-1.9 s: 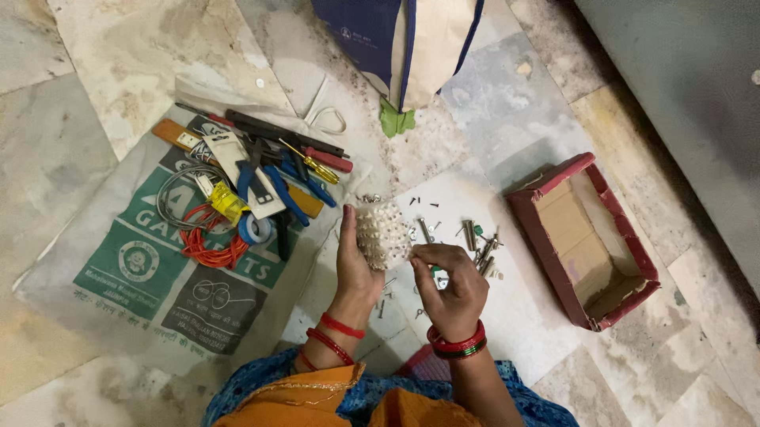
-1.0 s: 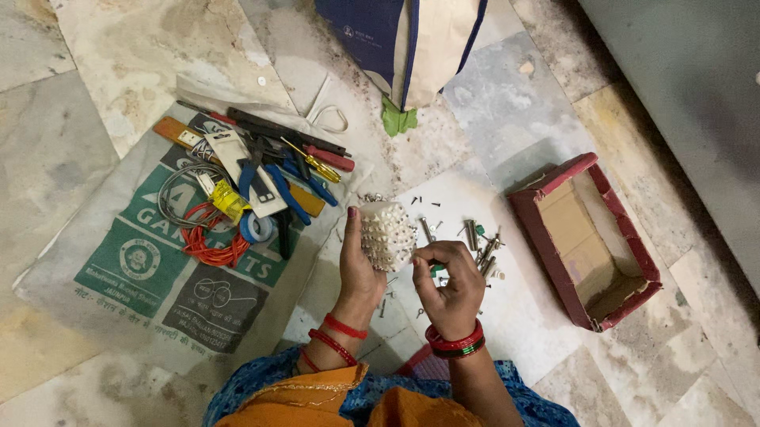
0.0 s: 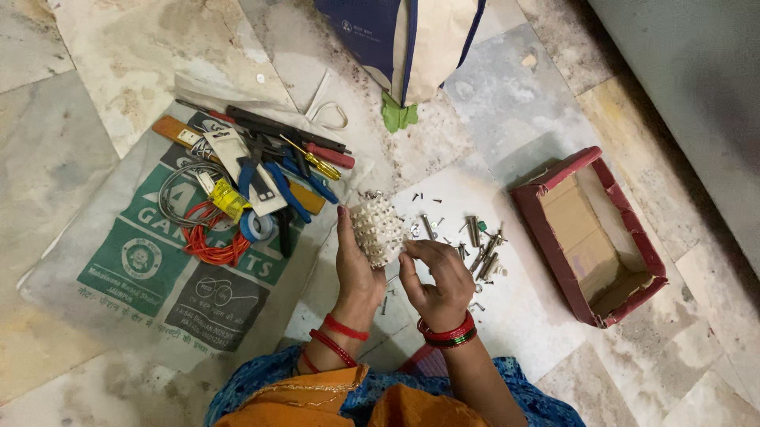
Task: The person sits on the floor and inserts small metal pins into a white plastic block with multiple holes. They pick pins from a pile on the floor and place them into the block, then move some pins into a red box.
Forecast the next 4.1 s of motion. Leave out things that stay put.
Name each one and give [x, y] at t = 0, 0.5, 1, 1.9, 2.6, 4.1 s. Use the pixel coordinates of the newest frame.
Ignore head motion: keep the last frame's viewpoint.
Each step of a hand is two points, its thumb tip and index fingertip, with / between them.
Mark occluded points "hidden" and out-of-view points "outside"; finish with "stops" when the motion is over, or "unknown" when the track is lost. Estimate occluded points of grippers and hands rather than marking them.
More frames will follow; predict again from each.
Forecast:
white perforated plastic block: [376, 230] [372, 231] [347, 217] [323, 214] [311, 207] [415, 250]
small metal pin: [404, 242] [400, 237] [466, 228] hidden hidden hidden
left hand: [338, 212]/[361, 199] [337, 213]/[359, 202] [305, 204]/[331, 185] [271, 208]/[302, 182] [260, 202]/[288, 176] [386, 221]/[414, 222]
right hand: [402, 254]/[413, 244] [397, 253]/[402, 245] [473, 220]/[476, 212] [337, 252]/[327, 229] [418, 248]/[415, 233] [454, 291]/[456, 284]

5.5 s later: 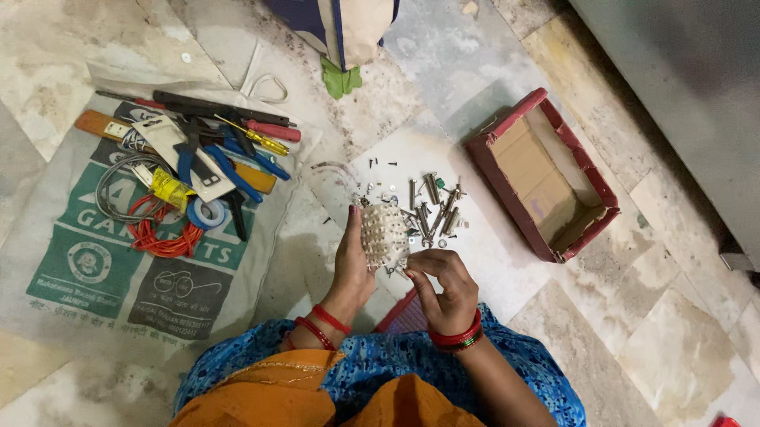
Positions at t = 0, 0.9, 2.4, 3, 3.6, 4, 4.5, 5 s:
white perforated plastic block: [385, 236] [390, 237] [390, 239] [278, 180] [270, 176] [274, 182] [286, 186] [299, 190]
small metal pin: [403, 272] [409, 267] [404, 268] [395, 217] hidden hidden hidden hidden
left hand: [352, 211]/[381, 209] [372, 221]/[376, 211] [370, 224]/[380, 215] [238, 176]/[270, 156] [226, 173]/[252, 154] [231, 178]/[261, 156] [250, 177]/[271, 162] [260, 176]/[288, 160]
right hand: [409, 270]/[413, 263] [416, 266]/[421, 258] [407, 269]/[412, 259] [401, 231]/[402, 224] [372, 248]/[364, 231] [391, 326]/[379, 311] [393, 211]/[390, 204] [412, 227]/[415, 221]

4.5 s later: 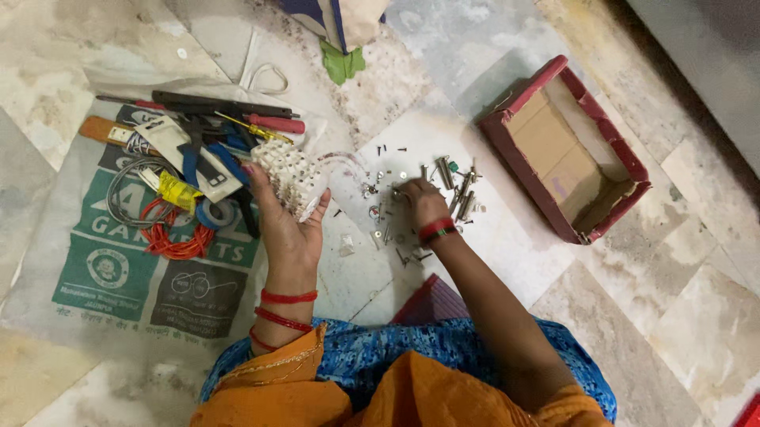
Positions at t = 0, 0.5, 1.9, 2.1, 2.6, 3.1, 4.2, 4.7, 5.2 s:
white perforated plastic block: [289, 177] [302, 181] [340, 192] [343, 193] [346, 193] [348, 195] [345, 195] [345, 191] [353, 194]
small metal pin with white tip: hidden [414, 200] [407, 259] [406, 261] [407, 263] [407, 267] [400, 257] hidden hidden
left hand: [248, 171]/[272, 152] [259, 169]/[289, 149] [305, 179]/[332, 167] [311, 180]/[337, 169] [314, 182]/[338, 168] [316, 181]/[336, 166] [314, 182]/[336, 168] [310, 177]/[336, 167] [324, 182]/[342, 170]
right hand: [406, 192]/[402, 185] [426, 208]/[429, 202] [415, 266]/[410, 251] [416, 267]/[411, 251] [417, 271]/[411, 254] [412, 276]/[408, 258] [410, 268]/[406, 253] [419, 237]/[419, 227] [461, 178]/[453, 174]

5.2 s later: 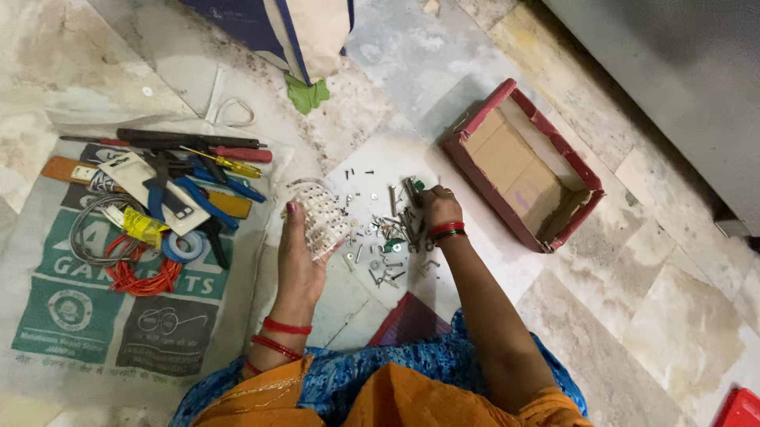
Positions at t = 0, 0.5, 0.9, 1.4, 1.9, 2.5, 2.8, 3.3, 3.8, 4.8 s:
white perforated plastic block: [321, 219] [354, 232] [364, 240] [366, 245] stops
small metal pin: hidden [407, 213] [378, 278] [375, 278] [378, 277] [376, 280] [372, 281] [369, 281] [371, 279] [378, 277]
left hand: [292, 209]/[310, 197] [324, 217]/[351, 209] [337, 223]/[357, 218] [340, 228]/[357, 223] [343, 229]/[350, 226] [346, 237]/[358, 229] [341, 234]/[356, 226] [340, 233]/[352, 226] [339, 232]/[353, 225] [349, 235]/[351, 226]
right hand: [429, 199]/[421, 195] [416, 221]/[415, 216] [389, 277]/[387, 273] [383, 275]/[383, 269] [387, 271]/[390, 268] [387, 277]/[386, 273] [390, 277]/[379, 277] [383, 279]/[375, 274] [379, 277]/[383, 270] [383, 272]/[394, 271]

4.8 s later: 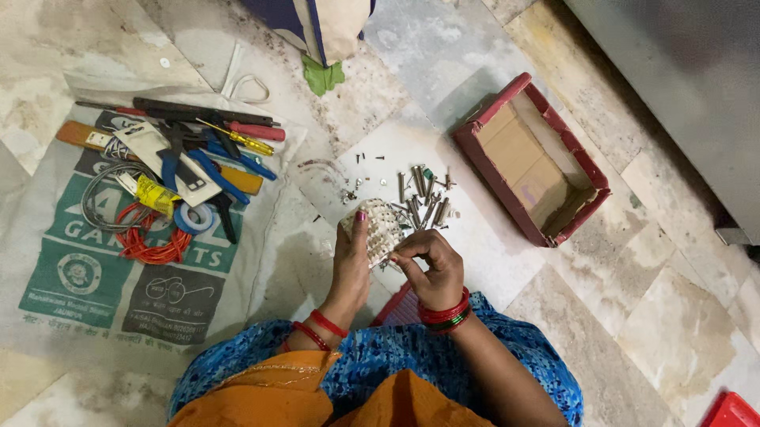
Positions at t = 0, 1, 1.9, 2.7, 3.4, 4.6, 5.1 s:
white perforated plastic block: [378, 231] [346, 208] [354, 210] [383, 235] hidden [347, 265] [347, 265]
small white plastic piece with screw: hidden hidden [454, 201] [425, 244] [424, 249] [414, 266] [416, 271]
left hand: [359, 217]/[360, 209] [313, 191]/[328, 185] [327, 191]/[344, 185] [357, 210]/[376, 210] [388, 257]/[373, 223] [410, 277]/[410, 274] [413, 283]/[411, 279]
right hand: [392, 255]/[404, 255] [456, 193]/[456, 190] [454, 205]/[457, 198] [435, 249]/[433, 243] [434, 250]/[433, 245] [411, 283]/[420, 261] [416, 286]/[424, 267]

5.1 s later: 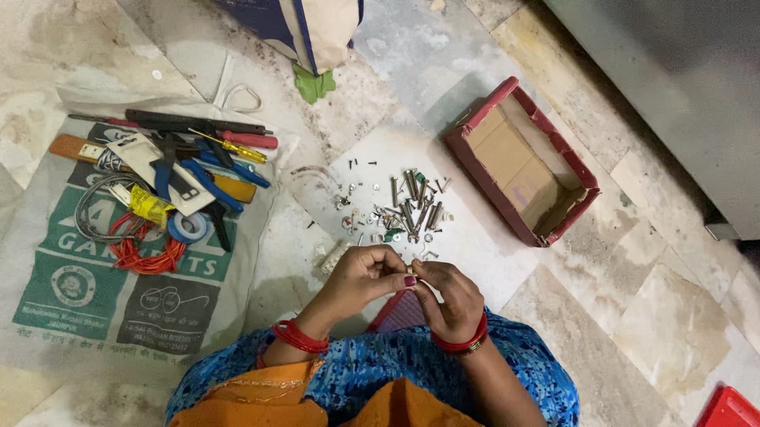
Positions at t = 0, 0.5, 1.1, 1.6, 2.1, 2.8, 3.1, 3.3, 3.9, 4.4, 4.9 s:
small white plastic piece with screw: [410, 269] [410, 267] [413, 272] [424, 299] [427, 304] [455, 219] [452, 224] [463, 220] [497, 209] [525, 200] [517, 193]
left hand: [407, 281]/[405, 277] [407, 278]/[406, 276] [408, 279]/[409, 274] [420, 306]/[414, 302] [424, 312]/[417, 311] [376, 257]/[362, 227] [371, 281]/[361, 235] [374, 277]/[366, 234] [374, 273]/[364, 231] [374, 269]/[364, 230] [376, 259]/[363, 221]
right hand: [410, 284]/[417, 264] [409, 284]/[419, 263] [407, 282]/[418, 264] [419, 305]/[432, 286] [422, 307]/[437, 289] [460, 220]/[459, 215] [464, 220]/[460, 220] [464, 217]/[462, 219] [452, 216]/[453, 214] [532, 193]/[529, 192] [566, 180]/[548, 176]

